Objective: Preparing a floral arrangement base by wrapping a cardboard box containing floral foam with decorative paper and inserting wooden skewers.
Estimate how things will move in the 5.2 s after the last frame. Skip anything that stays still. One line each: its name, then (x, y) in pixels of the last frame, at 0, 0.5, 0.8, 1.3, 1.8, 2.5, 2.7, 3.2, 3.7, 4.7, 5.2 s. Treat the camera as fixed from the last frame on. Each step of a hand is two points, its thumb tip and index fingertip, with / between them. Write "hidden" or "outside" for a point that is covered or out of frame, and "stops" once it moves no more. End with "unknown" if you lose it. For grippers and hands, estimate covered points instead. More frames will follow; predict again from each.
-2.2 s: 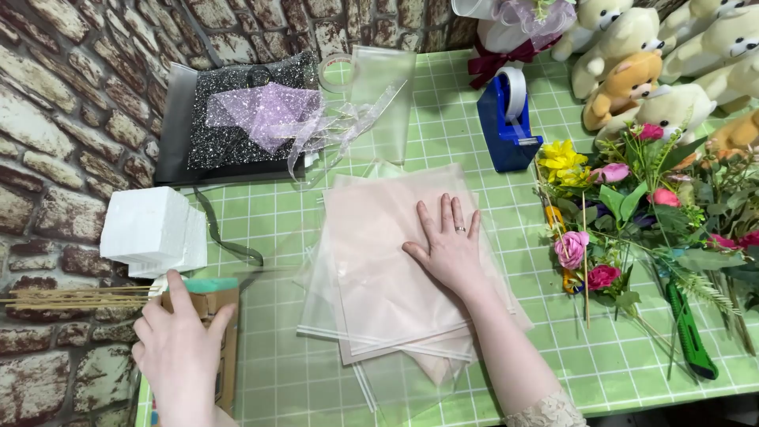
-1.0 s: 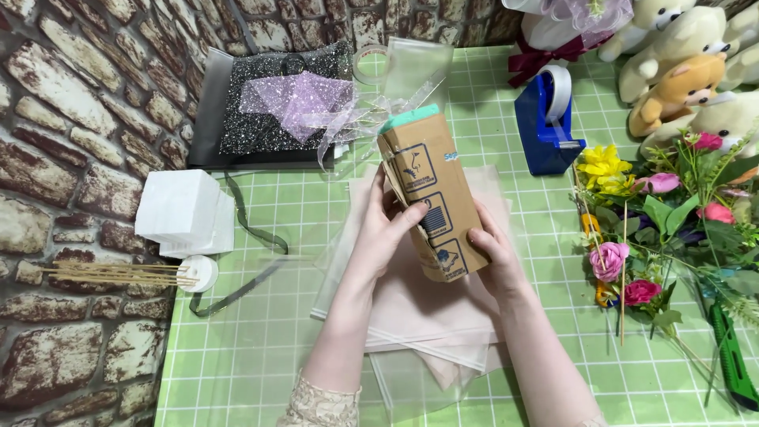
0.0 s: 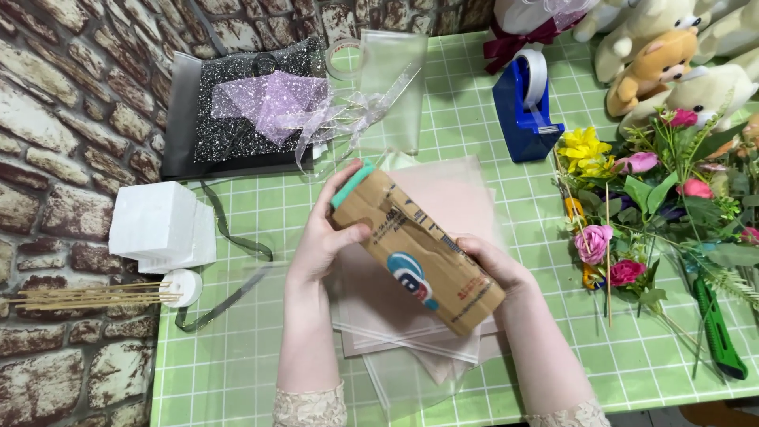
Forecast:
cardboard box with green floral foam: (417, 249) (408, 243) (413, 241) (424, 256) (435, 230) (459, 204) (422, 243) (428, 250) (428, 249) (425, 254) (426, 255)
left hand: (375, 232)/(355, 167) (374, 203)/(354, 167) (376, 205)/(361, 171) (391, 232)/(388, 208) (344, 180)/(362, 168) (324, 184)/(341, 185) (361, 197)/(362, 169) (403, 238)/(396, 214) (406, 232)/(397, 215) (388, 213)/(391, 212) (391, 225)/(387, 223)
right hand: (451, 249)/(429, 241) (464, 250)/(429, 223) (451, 256)/(436, 220) (453, 261)/(436, 227) (471, 222)/(465, 217) (503, 198)/(499, 200) (457, 229)/(450, 225) (450, 233)/(444, 226) (450, 232)/(446, 226) (438, 238)/(441, 229) (439, 238)/(442, 229)

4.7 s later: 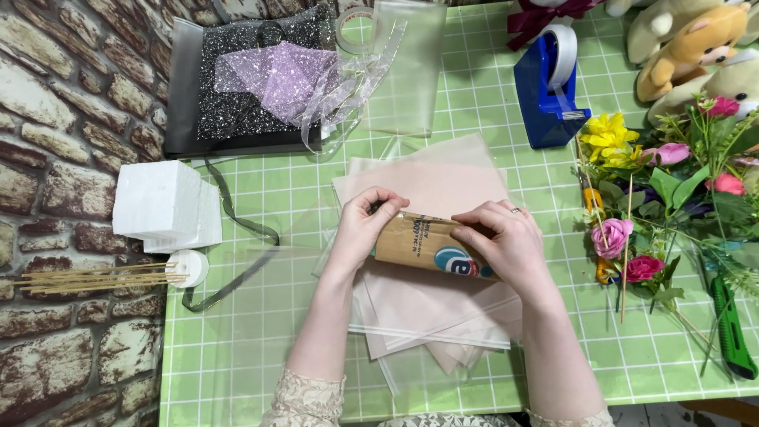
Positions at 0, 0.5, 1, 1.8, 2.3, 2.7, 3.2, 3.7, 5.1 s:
cardboard box with green floral foam: (439, 246) (439, 246) (444, 240) (442, 244) (443, 246) (441, 244) (441, 245) (443, 247) (450, 215)
left hand: (402, 201)/(404, 200) (404, 213)/(400, 211) (387, 238)/(390, 194) (397, 238)/(400, 203) (427, 227)/(423, 213) (242, 182)/(266, 194) (354, 184)/(361, 166) (429, 219)/(425, 214) (429, 227)/(423, 215)
right hand: (453, 229)/(456, 220) (454, 229)/(457, 220) (465, 223)/(465, 212) (463, 225)/(465, 218) (462, 224)/(463, 217) (462, 223)/(464, 216) (462, 224)/(465, 216) (460, 224)/(461, 216) (499, 231)/(505, 206)

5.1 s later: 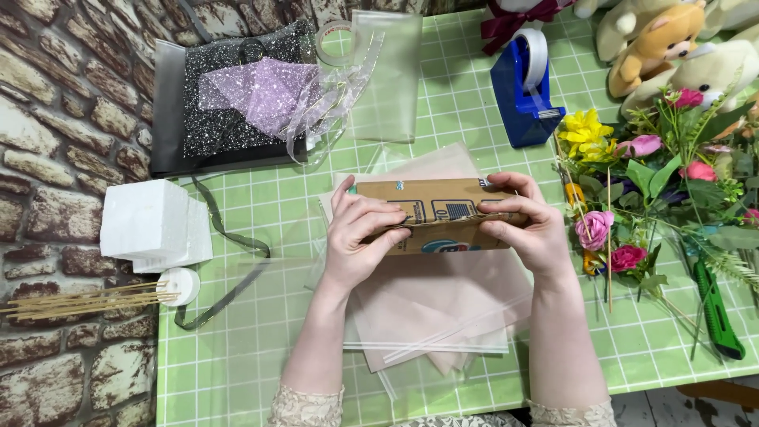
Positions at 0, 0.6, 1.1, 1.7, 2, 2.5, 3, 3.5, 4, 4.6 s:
cardboard box with green floral foam: (432, 216) (424, 211) (427, 254) (408, 209) (425, 211) (432, 212) (434, 210) (439, 209) (441, 209) (440, 202)
left hand: (411, 229)/(404, 217) (376, 217)/(367, 208) (352, 223)/(356, 216) (392, 225)/(385, 217) (419, 233)/(414, 227) (426, 234)/(420, 229) (432, 232)/(426, 226) (417, 236)/(411, 199) (417, 236)/(411, 215) (425, 235)/(417, 212)
right hand: (481, 229)/(485, 204) (486, 258)/(519, 167) (443, 318)/(464, 278) (459, 238)/(479, 193) (440, 228)/(444, 211) (448, 225)/(452, 218) (432, 228)/(435, 214) (437, 224)/(441, 211) (437, 222)/(440, 213) (432, 220)/(432, 215)

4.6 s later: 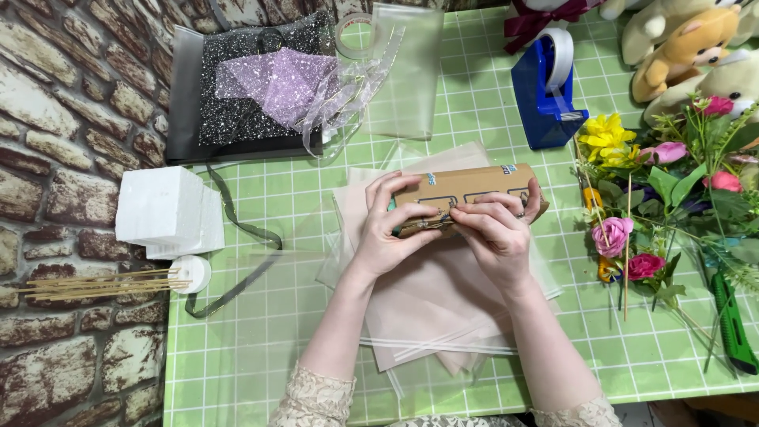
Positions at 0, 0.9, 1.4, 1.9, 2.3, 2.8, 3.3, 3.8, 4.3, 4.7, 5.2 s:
cardboard box with green floral foam: (460, 202) (419, 170) (424, 172) (428, 172) (428, 174) (427, 169) (419, 163) (416, 160) (425, 161) (426, 159) (407, 155)
strip of clear tape: hidden (563, 106) (577, 110) (573, 136) (566, 143) (556, 146) (419, 190) (417, 196) (413, 194) (411, 194) (404, 199)
left hand: (443, 234)/(436, 210) (402, 207)/(396, 193) (409, 210)/(402, 196) (411, 210)/(406, 196) (414, 211)/(409, 197) (413, 210)/(408, 197) (408, 204)/(400, 192) (403, 203)/(395, 190) (410, 205)/(405, 195) (415, 209)/(411, 194) (396, 199)/(389, 185)
right hand: (451, 219)/(451, 214) (568, 97)/(571, 106) (581, 88)/(594, 102) (575, 155)/(581, 160) (556, 161)/(559, 165) (559, 146)/(562, 149) (429, 196)/(429, 194) (425, 201)/(426, 202) (420, 197)/(422, 214) (422, 201)/(429, 218) (418, 203)/(419, 205)

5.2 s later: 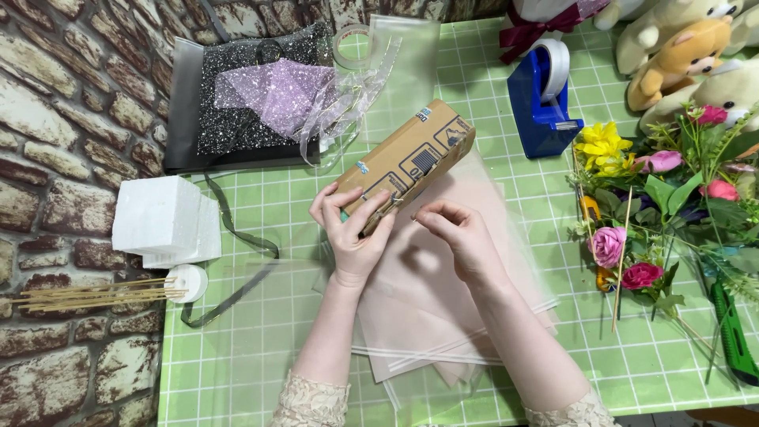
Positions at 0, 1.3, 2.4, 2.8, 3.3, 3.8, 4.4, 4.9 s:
cardboard box with green floral foam: (404, 165) (427, 170) (436, 186) (433, 184) (419, 179) (423, 183) stops
strip of clear tape: hidden hidden hidden hidden hidden (563, 113) (570, 145) (567, 147)
left hand: (394, 208)/(386, 195) (394, 212)/(384, 195) (413, 233)/(400, 216) (414, 234)/(404, 205) (402, 219)/(393, 201) (406, 220)/(397, 204) (403, 220)/(395, 203) (405, 219)/(398, 209)
right hand: (416, 212)/(416, 214) (407, 221)/(422, 223) (411, 228)/(413, 205) (411, 222)/(411, 201) (563, 128)/(573, 117) (558, 102)/(567, 111) (564, 150)/(568, 161) (560, 157)/(562, 161)

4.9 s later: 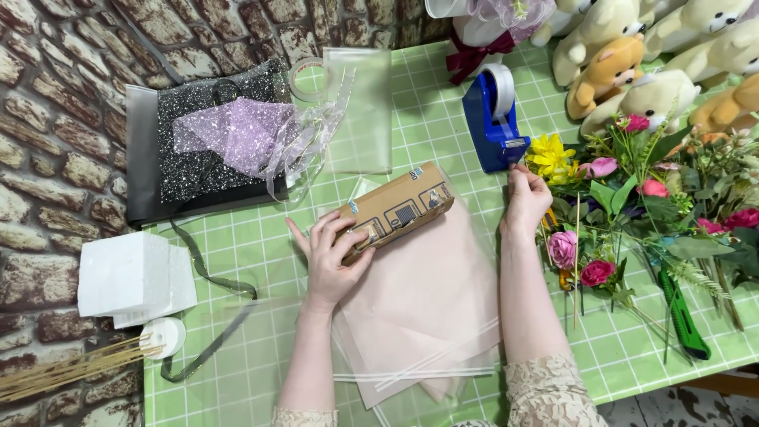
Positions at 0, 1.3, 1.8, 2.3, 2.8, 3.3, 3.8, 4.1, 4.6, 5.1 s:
strip of clear tape: (516, 160) (390, 234) (390, 232) (391, 231) (388, 233) (388, 233) (388, 236) (388, 235) (390, 234) hidden
left hand: (374, 246)/(367, 238) (380, 240)/(373, 234) (380, 239)/(382, 224) (380, 238)/(389, 224) (380, 238)/(386, 225) (380, 238)/(386, 225) (381, 240)/(386, 226) (382, 241)/(387, 226) (389, 235)/(385, 225) (393, 235)/(387, 227)
right hand: (511, 170)/(514, 173) (393, 239)/(393, 239) (395, 239)/(394, 238) (395, 237)/(395, 236) (391, 246)/(392, 237) (396, 247)/(396, 237) (393, 245)/(401, 241) (392, 241)/(399, 237) (393, 241)/(402, 240) (508, 128)/(516, 129)

